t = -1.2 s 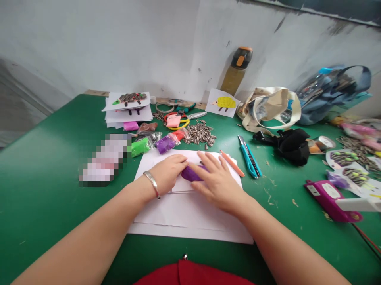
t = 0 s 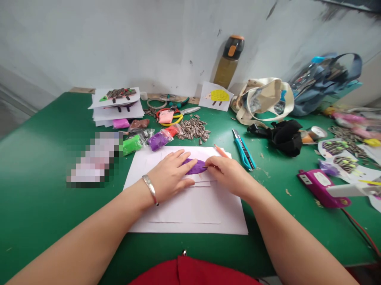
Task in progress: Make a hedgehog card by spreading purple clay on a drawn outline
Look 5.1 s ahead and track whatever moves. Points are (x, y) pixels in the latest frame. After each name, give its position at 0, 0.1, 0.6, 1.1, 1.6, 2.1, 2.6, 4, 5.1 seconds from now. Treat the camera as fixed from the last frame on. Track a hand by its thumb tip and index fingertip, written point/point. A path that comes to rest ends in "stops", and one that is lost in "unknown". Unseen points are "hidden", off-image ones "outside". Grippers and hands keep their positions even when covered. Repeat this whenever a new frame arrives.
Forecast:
sunflower seed: (207, 166) (207, 167) (203, 173) (202, 172) (206, 169) (209, 164) (208, 163) (199, 161) (193, 159)
left hand: (193, 180)/(197, 163) (194, 183)/(198, 163) (190, 185)/(195, 166) (190, 184)/(199, 167) (190, 184)/(201, 168) (192, 187)/(201, 172) (195, 191)/(201, 171) (196, 194)/(203, 168) (197, 194)/(202, 168)
right hand: (212, 166)/(205, 171) (212, 166)/(207, 171) (209, 171)/(209, 180) (208, 170)/(208, 177) (211, 168)/(211, 173) (212, 164)/(213, 169) (212, 163)/(212, 168) (205, 161)/(205, 168) (201, 158)/(200, 164)

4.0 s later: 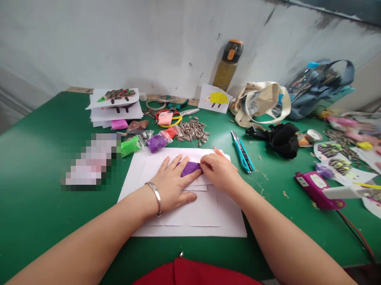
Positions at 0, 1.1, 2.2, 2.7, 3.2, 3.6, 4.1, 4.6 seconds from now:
sunflower seed: (199, 164) (196, 161) hidden hidden (192, 163) (188, 164) (186, 165) (183, 165)
right hand: (205, 163)/(204, 170) (201, 161)/(199, 167) (195, 161)/(192, 165) (196, 163)/(193, 168) (197, 161)/(194, 167) (193, 162)/(190, 168) (191, 162)/(188, 168) (188, 163)/(184, 169)

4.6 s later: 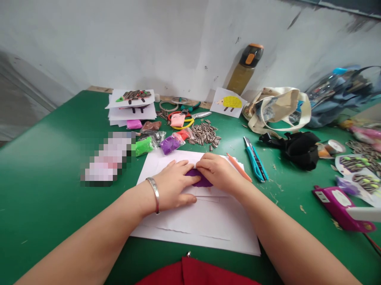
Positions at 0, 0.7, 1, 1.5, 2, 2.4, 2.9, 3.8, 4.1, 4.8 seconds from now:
sunflower seed: (195, 168) (195, 167) (195, 167) (195, 166) (199, 169) (204, 166) (206, 168) (208, 169) (206, 169) (203, 169)
right hand: (200, 166)/(195, 172) (197, 165)/(190, 169) (197, 167)/(190, 172) (202, 164)/(195, 169) (206, 168)/(200, 173) (210, 165)/(205, 170) (213, 168)/(208, 174) (217, 169)/(211, 175) (214, 169)/(208, 173) (212, 169)/(208, 173)

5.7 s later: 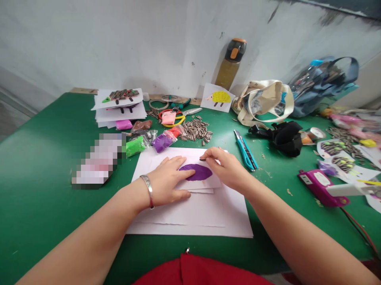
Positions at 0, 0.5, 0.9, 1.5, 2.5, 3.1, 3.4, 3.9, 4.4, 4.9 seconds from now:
sunflower seed: (202, 160) (198, 166) (197, 167) (197, 167) (206, 166) (203, 168) (204, 168) (204, 168) (206, 164) (206, 176)
left hand: (189, 195)/(195, 174) (190, 195)/(196, 174) (190, 195)/(196, 174) (190, 195)/(197, 173) (191, 195)/(195, 174) (200, 189)/(196, 167) (202, 189)/(197, 165) (201, 185)/(197, 164) (200, 184)/(197, 161) (197, 187)/(194, 163)
right hand: (209, 159)/(202, 161) (204, 165)/(197, 166) (204, 164)/(198, 167) (204, 166)/(198, 170) (211, 164)/(204, 167) (210, 167)/(204, 172) (211, 166)/(205, 172) (211, 167)/(204, 171) (211, 163)/(204, 165) (212, 173)/(208, 180)

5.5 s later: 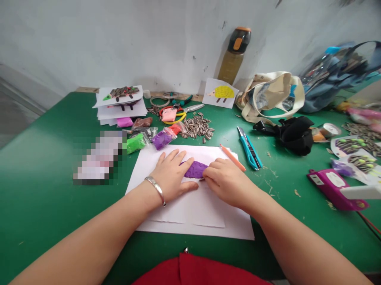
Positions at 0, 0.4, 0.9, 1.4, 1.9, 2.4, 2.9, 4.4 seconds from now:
sunflower seed: (202, 180) (197, 179) (193, 179) (191, 178) (195, 174) (199, 170) (203, 166) (201, 188)
left hand: (197, 185)/(194, 161) (197, 185)/(194, 161) (195, 184)/(193, 160) (196, 186)/(193, 160) (196, 187)/(192, 160) (197, 187)/(192, 160) (197, 189)/(193, 160) (192, 171)/(191, 160)
right hand: (208, 176)/(208, 183) (203, 177)/(204, 184) (198, 178)/(201, 186) (198, 178)/(200, 185) (198, 174)/(197, 181) (198, 175)/(198, 182) (210, 165)/(206, 171) (208, 183)/(202, 191)

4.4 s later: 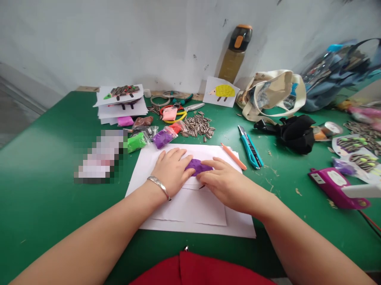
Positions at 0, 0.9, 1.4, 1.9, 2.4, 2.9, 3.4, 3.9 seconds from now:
sunflower seed: (202, 187) (189, 185) (185, 184) (181, 185) (178, 186) (186, 179) (181, 185) (181, 186)
white card with purple clay oval: (198, 167) (191, 167) (188, 166) stops
left hand: (193, 169)/(192, 159) (177, 167)/(189, 161) (174, 168)/(187, 161) (175, 167)/(186, 162) (172, 166)/(185, 161) (171, 166)/(186, 161) (174, 164)/(187, 161) (174, 165)/(185, 161)
right hand: (209, 181)/(203, 190) (199, 181)/(193, 187) (195, 179)/(186, 182) (190, 181)/(180, 184) (189, 181)/(183, 188) (195, 176)/(186, 181) (191, 180)/(185, 187) (190, 181)/(185, 189)

